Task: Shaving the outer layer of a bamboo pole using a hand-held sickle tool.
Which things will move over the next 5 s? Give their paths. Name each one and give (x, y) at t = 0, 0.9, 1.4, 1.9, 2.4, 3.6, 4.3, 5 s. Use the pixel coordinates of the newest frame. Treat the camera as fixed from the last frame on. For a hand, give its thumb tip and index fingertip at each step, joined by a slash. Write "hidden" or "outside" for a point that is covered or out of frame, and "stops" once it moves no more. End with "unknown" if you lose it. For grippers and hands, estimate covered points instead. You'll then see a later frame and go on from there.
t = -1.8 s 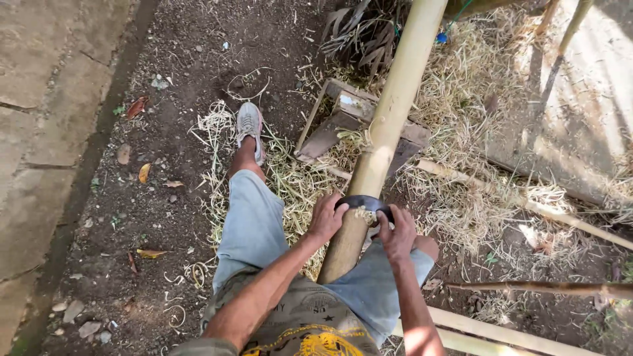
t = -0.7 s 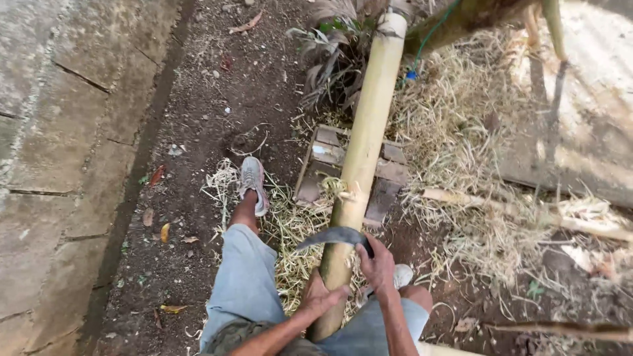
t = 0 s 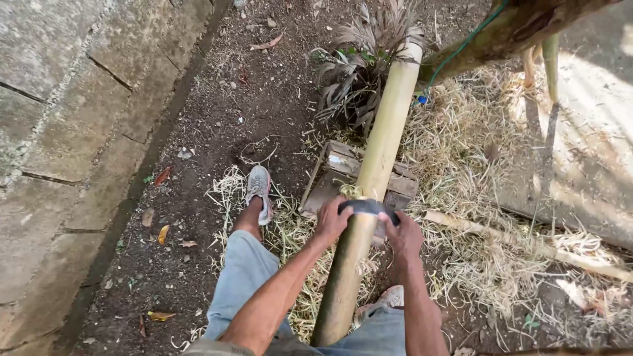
curved dark sickle: (369, 206) (364, 189) (364, 194) (370, 177) (365, 188) (356, 200) (364, 179) (364, 181)
left hand: (350, 209)/(347, 207) (344, 191)/(341, 193) (342, 200)/(338, 203) (350, 177)/(343, 178) (346, 189)/(343, 186) (336, 199)/(332, 204) (342, 184)/(337, 190) (346, 182)/(341, 185)
right hand: (380, 215)/(393, 217) (375, 202)/(387, 209) (387, 208)/(399, 210) (388, 196)/(393, 201) (383, 205)/(393, 203) (379, 217)/(387, 213) (378, 192)/(393, 199) (379, 193)/(391, 196)

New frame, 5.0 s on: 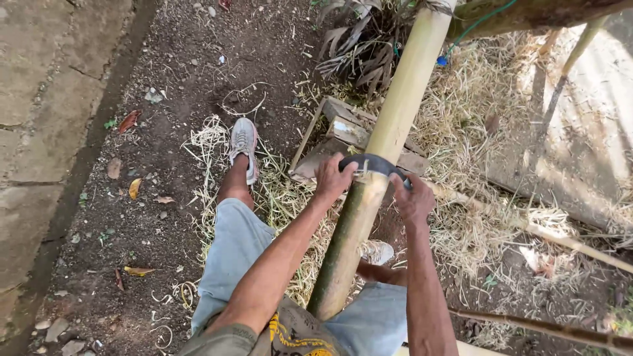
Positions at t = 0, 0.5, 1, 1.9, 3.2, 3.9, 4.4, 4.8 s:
curved dark sickle: (376, 163) (364, 196) (366, 190) (359, 191) (350, 226) (348, 234) (365, 208) (366, 194)
left hand: (357, 163)/(350, 165) (344, 199)/(338, 196) (347, 189)/(342, 194) (342, 191)/(330, 193) (328, 228)/(320, 232) (327, 235)/(317, 236) (343, 208)/(342, 207) (345, 196)/(341, 199)
right hand: (390, 178)/(401, 181) (382, 205)/(392, 207) (384, 204)/(389, 205) (375, 204)/(387, 209) (365, 236)/(377, 232) (364, 241)/(375, 237) (378, 220)/(389, 217) (380, 204)/(386, 205)

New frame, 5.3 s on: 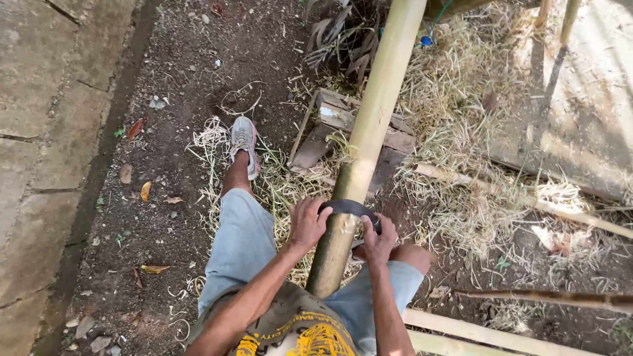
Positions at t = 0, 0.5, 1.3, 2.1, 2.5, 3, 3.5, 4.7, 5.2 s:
curved dark sickle: (351, 207) (363, 177) (359, 181) (364, 164) (355, 167) (360, 149) (350, 149) (422, 135) (381, 142)
thick bamboo pole: (371, 129) (371, 129) (371, 129) (408, 128) (390, 116) (398, 107) (384, 110) (400, 108) (399, 113)
left hand: (330, 208)/(324, 207) (343, 177)/(336, 181) (337, 183)/(330, 181) (364, 232)/(352, 202) (368, 245)/(339, 226) (366, 236)/(331, 216) (362, 228)/(332, 209) (387, 135)/(377, 116) (341, 174)/(334, 169)
right hand: (366, 221)/(376, 218) (377, 191)/(388, 189) (373, 194)/(384, 193) (381, 183)/(392, 185) (374, 182)/(378, 181) (379, 176)/(378, 181) (370, 169)/(375, 171) (427, 169)/(425, 188) (403, 163)/(415, 165)

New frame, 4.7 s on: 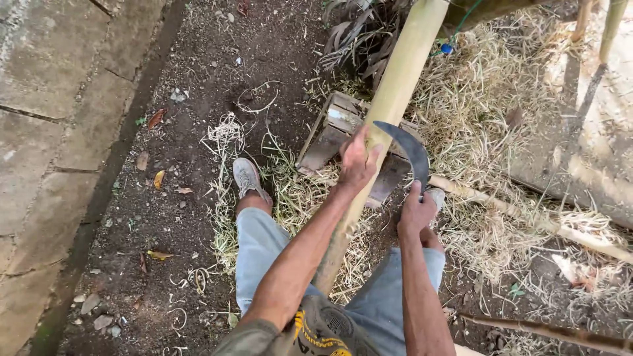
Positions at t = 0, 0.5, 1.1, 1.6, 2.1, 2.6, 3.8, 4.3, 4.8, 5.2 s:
curved dark sickle: (413, 148) (371, 153) (367, 155) (369, 150) (361, 158) (347, 196) (366, 156) (353, 194) (353, 185) (358, 179)
left hand: (374, 147)/(365, 128) (328, 183)/(322, 177) (349, 150)/(344, 152) (349, 151)/(343, 151) (341, 159)/(337, 163) (327, 196)/(320, 200) (345, 158)/(336, 161) (335, 193)/(326, 195) (335, 182)/(330, 180) (340, 178)/(332, 174)
right hand: (417, 183)/(414, 202) (390, 175)/(404, 178) (382, 169)/(393, 180) (384, 166)/(394, 176) (376, 174)/(388, 178) (364, 207)/(372, 212) (378, 171)/(390, 169) (367, 206)/(376, 207) (367, 197)/(375, 197) (370, 191)/(378, 189)

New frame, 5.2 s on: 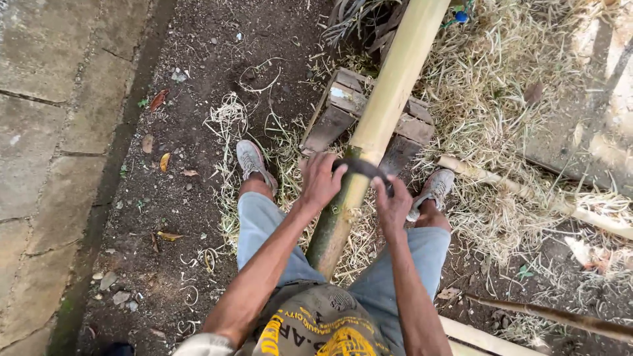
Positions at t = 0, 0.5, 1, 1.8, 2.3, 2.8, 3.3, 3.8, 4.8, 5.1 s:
curved dark sickle: (364, 167) (348, 194) (373, 144) (371, 134) (351, 172) (340, 174) (364, 126) (358, 141) (343, 185) (365, 142)
left hand: (345, 166)/(337, 162) (330, 196)/(321, 194) (351, 145)/(346, 147) (349, 135)/(344, 133) (329, 173)/(324, 176) (317, 177)/(316, 177) (340, 128)/(338, 129) (337, 143)/(336, 143) (322, 188)/(316, 183) (342, 145)/(338, 150)
right hand: (377, 179)/(385, 177) (364, 205)/(372, 203) (392, 165)/(403, 165) (391, 153)/(404, 160) (371, 187)/(385, 192) (365, 190)/(378, 199) (385, 144)/(400, 152) (380, 159)/(394, 170) (367, 200)/(380, 198) (389, 157)/(402, 154)

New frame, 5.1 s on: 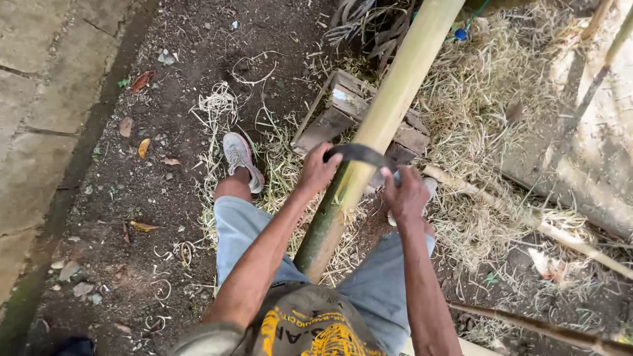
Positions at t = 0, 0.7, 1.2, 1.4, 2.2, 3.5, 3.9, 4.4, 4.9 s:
curved dark sickle: (362, 153) (365, 156) (369, 156) (361, 178) (344, 202) (350, 162) (351, 178) (366, 155) (358, 170)
left hand: (339, 154)/(334, 159) (342, 156)/(340, 158) (346, 156)/(343, 159) (338, 178)/(336, 181) (322, 201)/(317, 201) (352, 227)/(324, 198) (333, 178)/(328, 175) (348, 151)/(342, 154) (337, 170)/(331, 172)
right hand: (385, 170)/(397, 169) (390, 179)/(396, 179) (394, 177)/(401, 180) (384, 198)/(391, 199) (366, 218)/(374, 217) (372, 188)/(378, 181) (366, 196)/(372, 191) (381, 167)/(388, 162) (375, 185)/(384, 184)

